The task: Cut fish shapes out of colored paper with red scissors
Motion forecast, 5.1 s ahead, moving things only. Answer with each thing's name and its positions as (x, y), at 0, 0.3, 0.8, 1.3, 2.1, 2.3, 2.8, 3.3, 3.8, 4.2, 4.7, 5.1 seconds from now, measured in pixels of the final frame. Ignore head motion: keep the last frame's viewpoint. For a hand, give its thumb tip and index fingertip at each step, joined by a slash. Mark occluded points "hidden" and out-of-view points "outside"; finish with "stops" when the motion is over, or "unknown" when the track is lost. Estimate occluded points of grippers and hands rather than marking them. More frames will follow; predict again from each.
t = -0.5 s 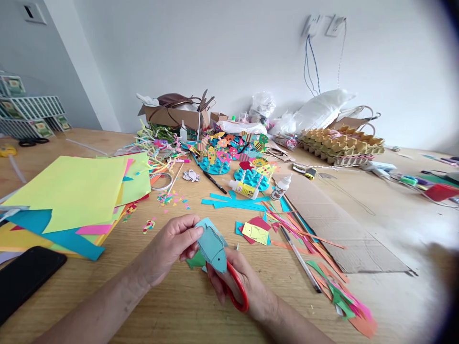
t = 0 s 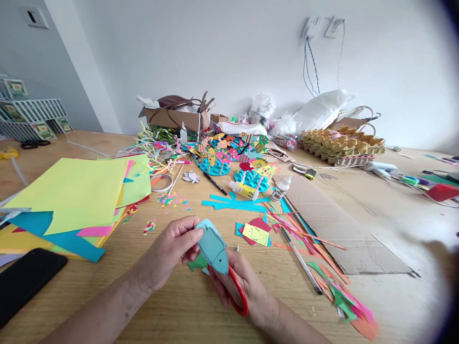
red-handled scissors: (232, 281) (233, 282) (233, 280) (233, 282) (229, 275) (229, 274) (229, 275) (227, 275) (223, 278) (221, 285) (218, 296) (227, 312)
light blue paper fish: (213, 247) (214, 246) (214, 248) (213, 250) (206, 257) (207, 260) (204, 263) (198, 270) (187, 279) (178, 289) (171, 307) (171, 327)
left hand: (206, 230)/(198, 244) (206, 229)/(199, 244) (208, 231)/(198, 245) (208, 231)/(198, 245) (204, 233)/(193, 246) (205, 235)/(195, 250) (205, 235)/(193, 249) (201, 241)/(188, 252) (195, 248)/(184, 258) (189, 258)/(173, 264) (185, 273)/(170, 278) (190, 290)/(176, 295)
right hand: (212, 258)/(217, 287) (213, 258)/(219, 289) (214, 255)/(219, 284) (222, 261)/(217, 287) (209, 260)/(217, 282) (208, 257)/(219, 281) (209, 259)/(216, 287) (208, 264)/(216, 288) (204, 272)/(222, 291) (201, 283)/(223, 299) (199, 293)/(222, 309) (206, 306)/(232, 324)

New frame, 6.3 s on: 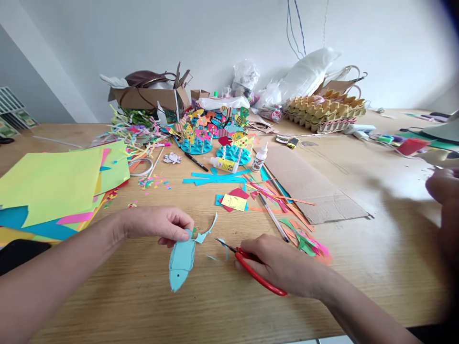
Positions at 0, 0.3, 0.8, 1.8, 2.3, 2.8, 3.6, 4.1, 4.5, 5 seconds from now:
red-handled scissors: (251, 268) (255, 288) (225, 298) (225, 294) stops
light blue paper fish: (181, 261) (169, 245) (176, 222) (169, 219) (170, 221) (172, 225) (167, 222) (171, 226) (183, 222) (174, 249)
thin light blue paper offcut: (207, 230) (206, 232) (206, 232) (206, 232) (190, 236) (219, 231) (304, 234) (302, 229) stops
wider light blue paper offcut: hidden (226, 243) (226, 243) (201, 235) (200, 240) (225, 247) (287, 253) (331, 257) stops
left hand: (192, 241)/(179, 243) (176, 229)/(172, 231) (175, 206)/(171, 211) (168, 205)/(165, 211) (170, 206)/(165, 212) (174, 211)/(170, 216) (168, 208)/(166, 211) (174, 211)/(173, 202) (179, 215)/(175, 216) (169, 213)/(170, 214)
right hand: (239, 257)/(253, 271) (247, 273)/(260, 284) (237, 300)/(237, 302) (225, 229)/(214, 233) (215, 227)/(211, 234) (243, 246)/(242, 251) (323, 244)/(321, 254) (247, 273)/(246, 281) (195, 228)/(193, 222) (199, 216)/(196, 213)

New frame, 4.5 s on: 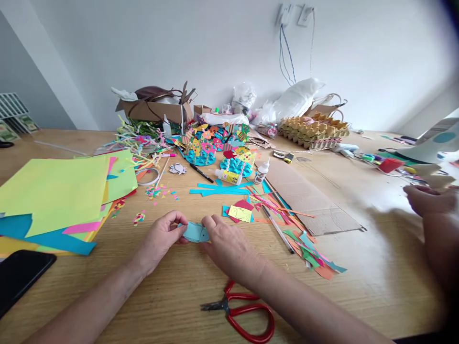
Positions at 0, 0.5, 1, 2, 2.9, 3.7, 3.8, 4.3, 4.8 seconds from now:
light blue paper fish: (194, 232) (186, 260) (184, 260) (183, 263) (186, 263) (185, 235) (183, 237) (186, 237) (189, 238)
left hand: (191, 225)/(187, 226) (181, 223)/(181, 224) (175, 259)/(195, 242) (180, 237)/(191, 234) (180, 265)/(192, 262) (180, 242)/(188, 232) (180, 240)/(187, 231) (183, 231)/(190, 231) (183, 241)/(199, 237)
right hand: (205, 239)/(203, 232) (207, 227)/(204, 224) (187, 278)/(192, 257) (197, 266)/(197, 262) (199, 272)/(197, 263) (197, 237)/(197, 230) (194, 239)/(195, 230) (246, 213)/(245, 206) (242, 210)/(240, 205)

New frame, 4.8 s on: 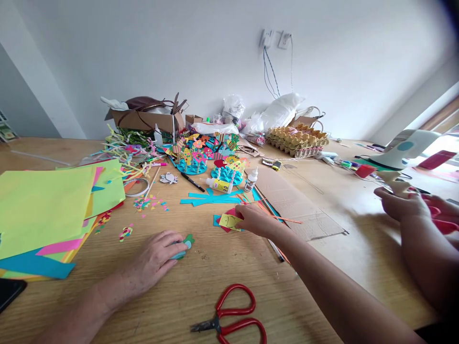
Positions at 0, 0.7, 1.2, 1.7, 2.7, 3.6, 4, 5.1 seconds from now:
red-handled scissors: (232, 319) (232, 319) (222, 318) (239, 246) (213, 242) (209, 256) stops
yellow paper with fish drawing: (230, 222) (197, 236) (182, 227) (186, 234) (169, 217) (166, 218) stops
left hand: (173, 255)/(190, 250) (201, 232)/(198, 239) (183, 224)/(177, 234) (188, 231)/(184, 239) (178, 223)/(174, 233) (178, 225)/(181, 226) (177, 226)/(181, 228) (177, 226)/(179, 231)
right hand: (234, 219)/(232, 214) (197, 243)/(208, 243) (232, 316)/(231, 314) (226, 252)/(233, 254) (199, 235)/(210, 248) (196, 253)/(210, 264) (195, 254)/(209, 264) (195, 253)/(203, 268)

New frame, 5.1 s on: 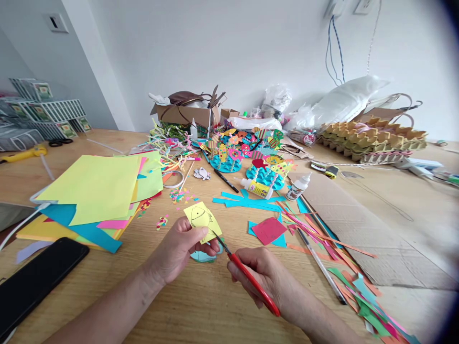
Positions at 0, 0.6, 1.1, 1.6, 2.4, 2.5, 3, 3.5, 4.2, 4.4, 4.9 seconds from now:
yellow paper with fish drawing: (203, 221) (205, 220) (207, 223) (208, 225) (209, 228) (208, 228) (208, 227) (208, 228) (208, 227) (209, 230) (210, 231)
left hand: (213, 230)/(215, 236) (213, 228)/(215, 235) (215, 231)/(218, 241) (215, 233)/(219, 244) (216, 235)/(220, 248) (215, 236)/(220, 248) (214, 234)/(220, 247) (213, 228)/(213, 238) (215, 225)/(213, 230) (216, 229)/(212, 233) (216, 230)/(208, 243)
right hand: (230, 264)/(239, 285) (230, 261)/(242, 282) (230, 263)/(244, 285) (229, 263)/(246, 283) (229, 265)/(247, 283) (228, 264)/(248, 282) (228, 265)/(248, 283) (227, 264)/(247, 282) (221, 254)/(223, 282) stops

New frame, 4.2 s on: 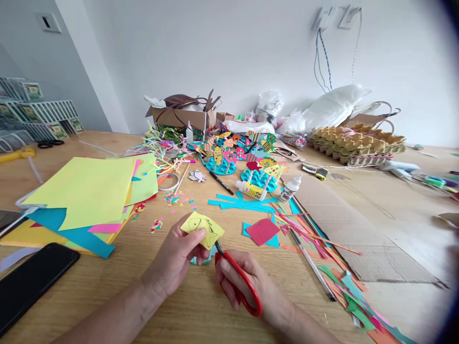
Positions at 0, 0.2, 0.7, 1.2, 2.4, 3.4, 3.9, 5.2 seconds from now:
yellow paper with fish drawing: (203, 229) (204, 232) (204, 233) (204, 234) (204, 235) (206, 238) (206, 238) (212, 244)
left hand: (210, 226)/(207, 231) (211, 231)/(207, 235) (211, 232)/(203, 245) (212, 233)/(204, 248) (211, 233)/(204, 250) (208, 226)/(203, 235) (210, 227)/(204, 234) (213, 231)/(208, 245)
right hand: (216, 255)/(218, 283) (217, 256)/(217, 282) (216, 256)/(218, 283) (215, 257)/(220, 282) (215, 258)/(225, 283) (216, 262)/(234, 280) (217, 261)/(234, 279) (219, 256)/(224, 284)

